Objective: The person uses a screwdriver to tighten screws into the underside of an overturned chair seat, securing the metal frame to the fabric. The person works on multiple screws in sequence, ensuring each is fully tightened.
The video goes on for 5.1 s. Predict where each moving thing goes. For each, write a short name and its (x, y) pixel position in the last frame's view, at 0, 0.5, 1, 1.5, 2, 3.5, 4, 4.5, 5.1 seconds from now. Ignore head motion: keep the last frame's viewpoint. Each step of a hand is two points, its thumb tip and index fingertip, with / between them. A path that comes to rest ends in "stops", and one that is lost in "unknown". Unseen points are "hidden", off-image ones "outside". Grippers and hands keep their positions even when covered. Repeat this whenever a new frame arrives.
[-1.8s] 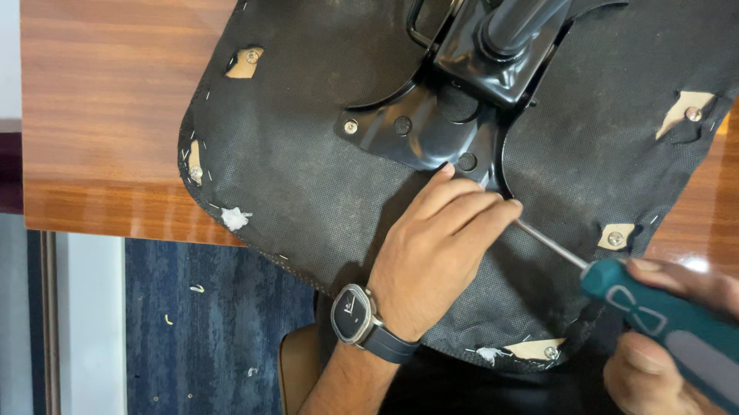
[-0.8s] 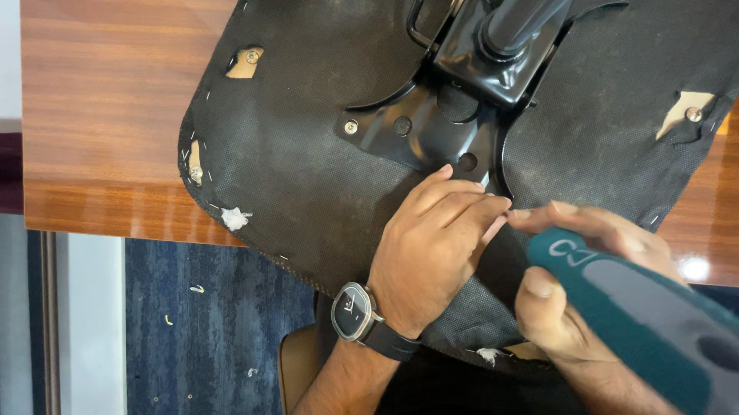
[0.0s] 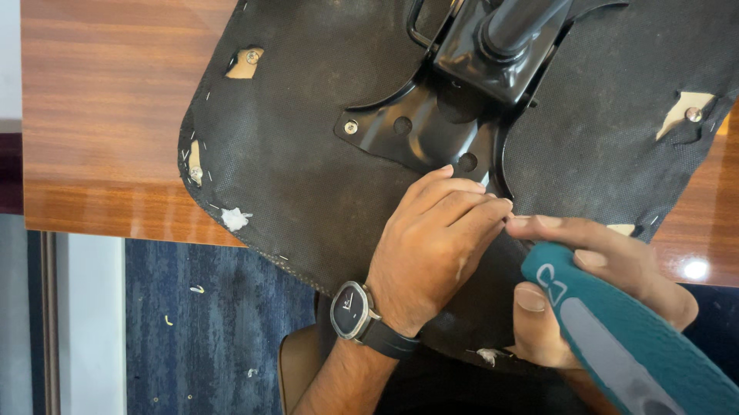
teal and gray screwdriver: (595, 320) (578, 324) (552, 328) (563, 320) (607, 306) (640, 295) (600, 316) (609, 319) (605, 320)
left hand: (502, 221)/(508, 204) (501, 221)/(507, 207) (503, 226)/(502, 209) (500, 229)/(495, 211) (504, 226)/(503, 204) (502, 226)/(502, 208) (500, 228)/(502, 210) stops
right hand: (523, 274)/(579, 239) (505, 270)/(571, 241) (487, 298)/(549, 261) (492, 274)/(547, 240) (549, 271)/(570, 240) (534, 241)/(539, 234) (518, 251)/(528, 227) (522, 249)/(530, 233) (517, 251)/(526, 236)

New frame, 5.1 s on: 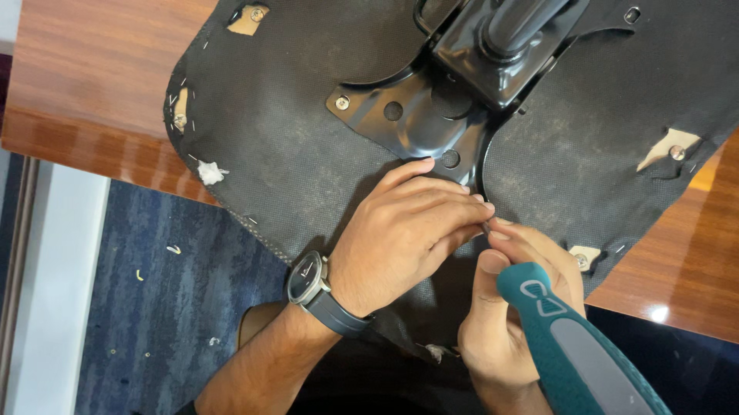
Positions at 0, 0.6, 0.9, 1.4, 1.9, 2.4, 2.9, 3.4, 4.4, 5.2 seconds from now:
teal and gray screwdriver: (559, 332) (539, 336) (540, 345) (555, 349) (547, 338) (588, 303) (550, 328) (549, 328) (571, 360) (540, 333)
left hand: (476, 233)/(484, 212) (472, 236)/(480, 212) (474, 239)/(482, 215) (467, 240)/(484, 216) (467, 232)/(480, 210) (463, 220)/(469, 199) (472, 233)/(476, 211) (464, 235)/(474, 215) (461, 229)/(472, 208) (465, 226)/(473, 206)
right hand: (486, 252)/(496, 239) (483, 264)/(542, 242) (487, 277)/(537, 243) (504, 273)/(544, 251) (492, 261)/(529, 236) (481, 232)/(498, 223) (478, 252)/(483, 229) (483, 242)/(511, 225) (547, 404)/(568, 315) (538, 359)/(516, 316)

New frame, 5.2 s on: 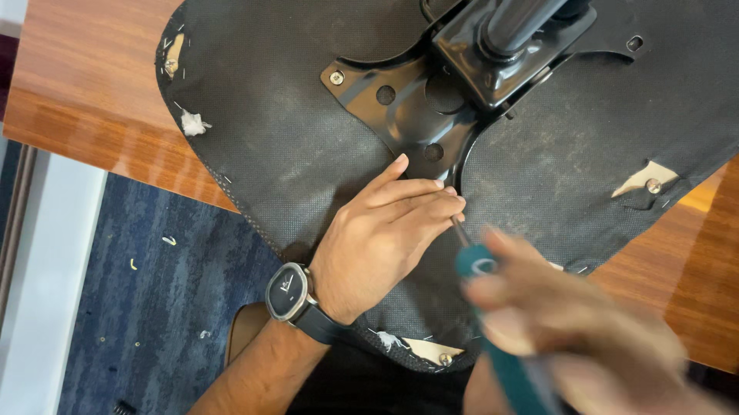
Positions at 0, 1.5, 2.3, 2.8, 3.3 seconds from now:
teal and gray screwdriver: (508, 334) (573, 314) (535, 327) (576, 321) (553, 341)
left hand: (449, 225)/(458, 204) (452, 221)/(454, 205) (428, 216)/(460, 193) (445, 222)/(466, 198) (455, 232)/(459, 206)
right hand: (501, 361)/(486, 316) (507, 355)/(559, 355) (577, 393)/(597, 328) (635, 353)/(585, 312) (486, 266)/(569, 265)

